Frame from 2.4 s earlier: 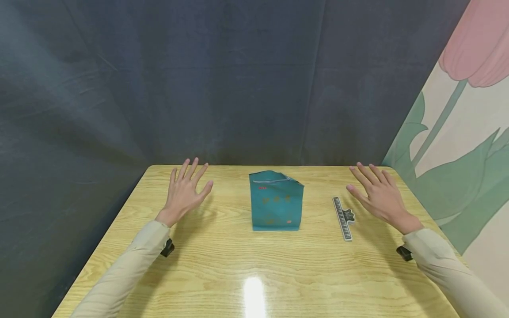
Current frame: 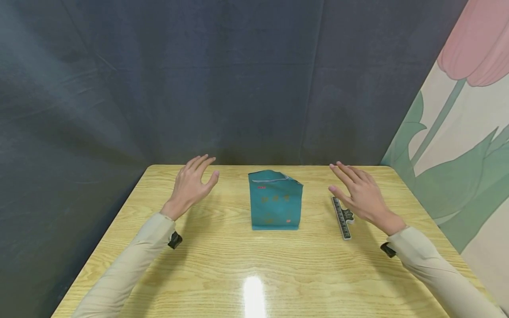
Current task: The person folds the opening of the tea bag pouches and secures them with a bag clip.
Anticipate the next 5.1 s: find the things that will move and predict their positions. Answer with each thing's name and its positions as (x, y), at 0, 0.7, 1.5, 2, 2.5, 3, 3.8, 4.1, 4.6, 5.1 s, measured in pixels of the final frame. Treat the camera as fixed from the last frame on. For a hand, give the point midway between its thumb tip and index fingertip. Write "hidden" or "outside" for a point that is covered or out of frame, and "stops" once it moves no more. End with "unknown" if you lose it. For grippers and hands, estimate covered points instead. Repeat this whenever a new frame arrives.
left hand: (222, 165) (227, 162) (237, 162) (245, 164) (251, 163) (260, 164) (274, 168) (280, 169) (287, 171) (287, 173)
right hand: (336, 178) (331, 178) (319, 180) (314, 181) (309, 181) (306, 182) (301, 182) stops

